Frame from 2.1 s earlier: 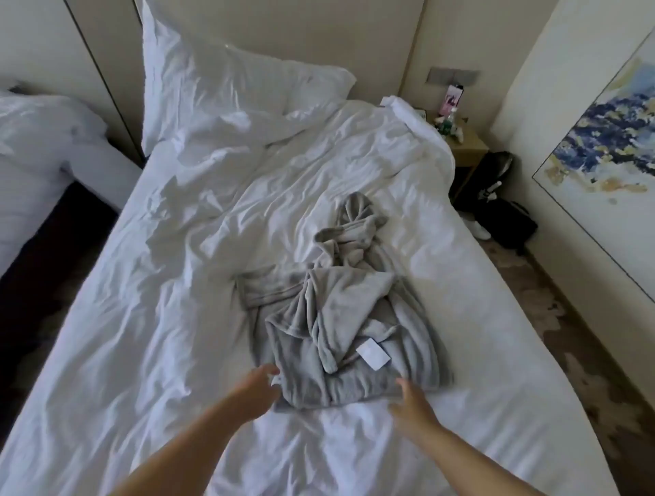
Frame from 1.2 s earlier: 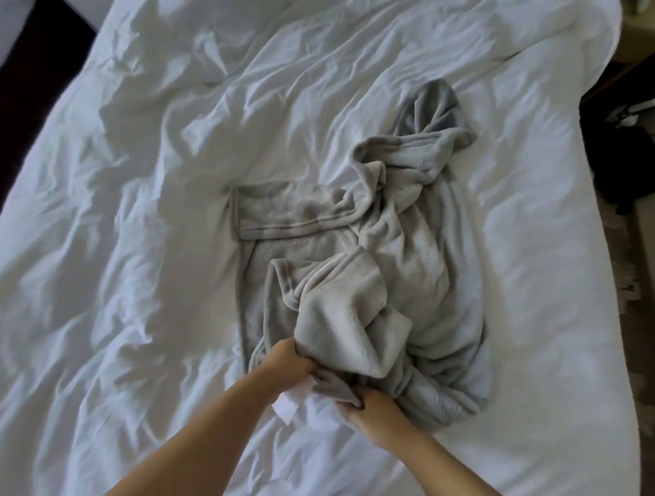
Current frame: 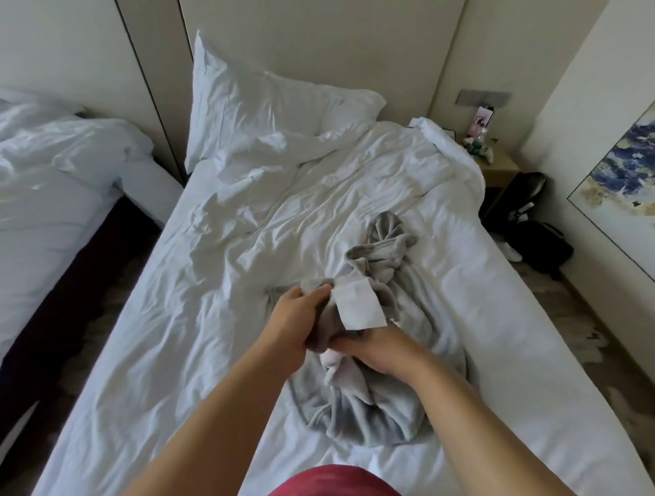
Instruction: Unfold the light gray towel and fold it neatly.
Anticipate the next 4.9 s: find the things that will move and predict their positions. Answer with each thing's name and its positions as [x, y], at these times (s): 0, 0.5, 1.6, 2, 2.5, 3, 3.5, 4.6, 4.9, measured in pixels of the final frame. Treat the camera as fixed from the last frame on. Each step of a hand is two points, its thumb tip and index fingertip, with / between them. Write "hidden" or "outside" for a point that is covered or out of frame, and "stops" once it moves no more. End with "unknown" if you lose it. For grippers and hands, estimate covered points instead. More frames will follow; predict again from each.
light gray towel: [374, 353] [360, 339] [360, 308] [384, 231] [383, 301] [374, 316] [369, 308] [342, 398] [348, 108]
left hand: [330, 289]/[335, 291] [291, 257]/[274, 248] [237, 156]/[246, 142] [246, 114]/[250, 109] [331, 186]/[347, 194] [330, 260]/[315, 262] [304, 353]/[309, 355] [301, 447]/[303, 444] [264, 27]/outside
right hand: [326, 345]/[327, 336] [382, 281]/[394, 272] [444, 334]/[440, 338] [535, 87]/[509, 75] [419, 255]/[415, 245] [430, 338]/[424, 356] [439, 324]/[443, 330] outside [426, 26]/outside

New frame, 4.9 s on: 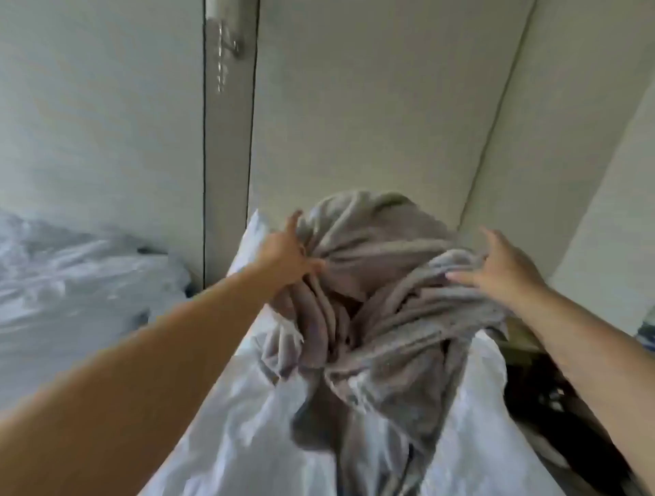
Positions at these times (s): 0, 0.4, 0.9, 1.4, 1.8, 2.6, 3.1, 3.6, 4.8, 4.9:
light gray towel: [379, 322] [423, 212] outside outside outside outside outside outside outside outside
left hand: [321, 266]/[301, 221] [244, 132]/[261, 143] [256, 409]/[262, 404] outside outside outside outside outside outside outside
right hand: [444, 281]/[476, 242] [608, 165]/[618, 184] outside outside outside outside outside outside outside outside

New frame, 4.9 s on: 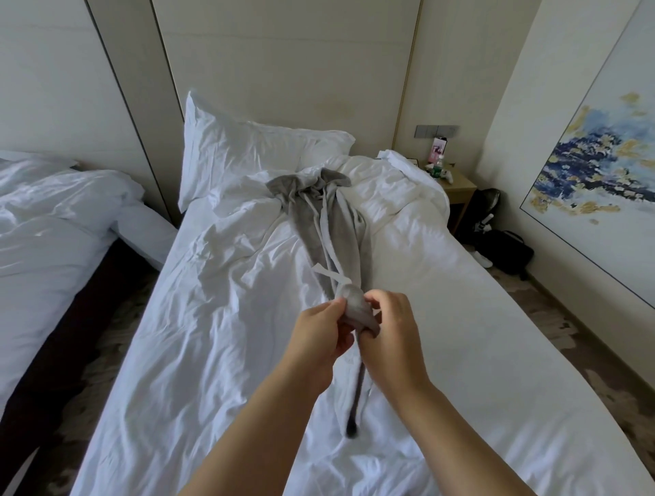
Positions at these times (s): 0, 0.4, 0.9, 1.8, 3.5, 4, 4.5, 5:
light gray towel: [333, 251] [322, 267] [288, 298] [285, 313] hidden [356, 55] [353, 306] [386, 191]
left hand: [342, 302]/[374, 319] [250, 258]/[258, 241] [190, 403]/[193, 399] [189, 435]/[193, 437] unknown
right hand: [363, 321]/[358, 301] [419, 331]/[417, 332] [446, 386]/[442, 391] [290, 376]/[303, 375] unknown

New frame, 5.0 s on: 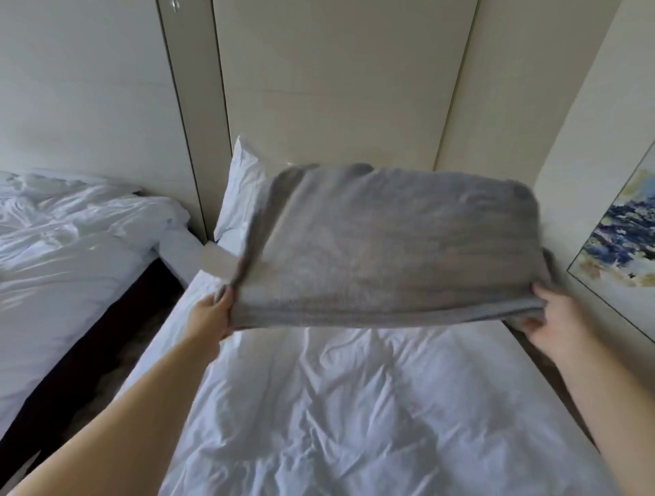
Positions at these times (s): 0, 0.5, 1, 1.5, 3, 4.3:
light gray towel: [389, 245] [355, 455] outside outside [326, 413] [320, 471]
left hand: [231, 283]/[235, 288] outside outside outside [254, 458]/[248, 447] [205, 454]/[205, 459]
right hand: [531, 287]/[527, 281] outside outside outside [286, 453]/[288, 464] outside

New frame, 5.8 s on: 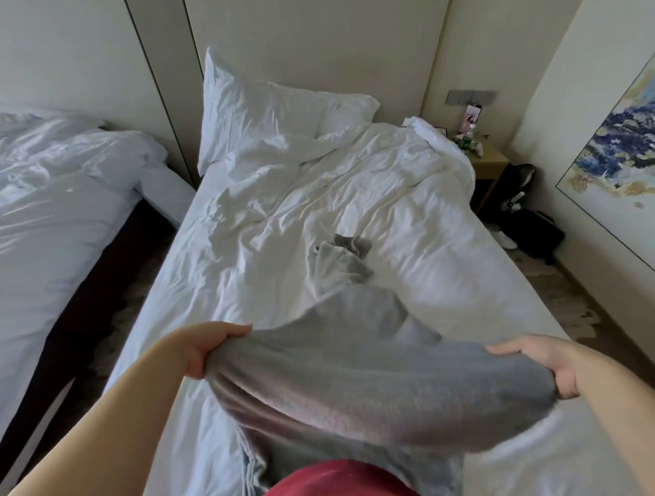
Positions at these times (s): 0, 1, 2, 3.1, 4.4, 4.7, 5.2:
light gray towel: [368, 378] [360, 322] [359, 387] [364, 319] [364, 262] [375, 223] [368, 356]
left hand: [255, 329]/[257, 352] [256, 306]/[257, 305] [298, 365]/[292, 368] [252, 254]/[257, 256] [261, 206]/[257, 199] [253, 177]/[248, 156] [257, 383]/[262, 381]
right hand: [480, 346]/[476, 367] [471, 332]/[462, 322] [442, 378]/[440, 392] [464, 264]/[457, 268] [456, 192]/[447, 200] [482, 165]/[477, 155] [470, 411]/[463, 415]

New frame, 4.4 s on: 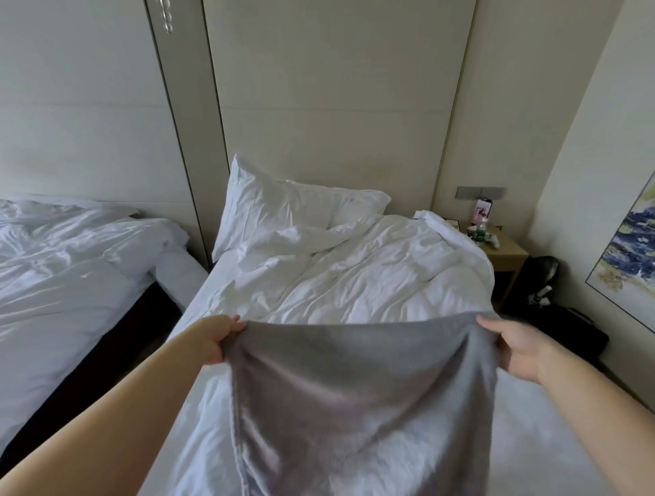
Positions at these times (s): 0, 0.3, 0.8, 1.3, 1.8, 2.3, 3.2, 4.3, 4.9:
light gray towel: [363, 404] [376, 357] outside outside [364, 435] [369, 343] outside [339, 457] [316, 378]
left hand: [249, 324]/[247, 313] [240, 296]/[237, 274] outside outside [277, 363]/[278, 366] [273, 267]/[275, 274] [270, 477]/[264, 490] [275, 371]/[292, 352] [323, 302]/[342, 265]
right hand: [471, 320]/[462, 326] [499, 291]/[492, 279] outside outside [462, 373]/[462, 376] [491, 306]/[483, 303] [444, 495]/outside [429, 410]/[433, 408] [332, 300]/[334, 294]

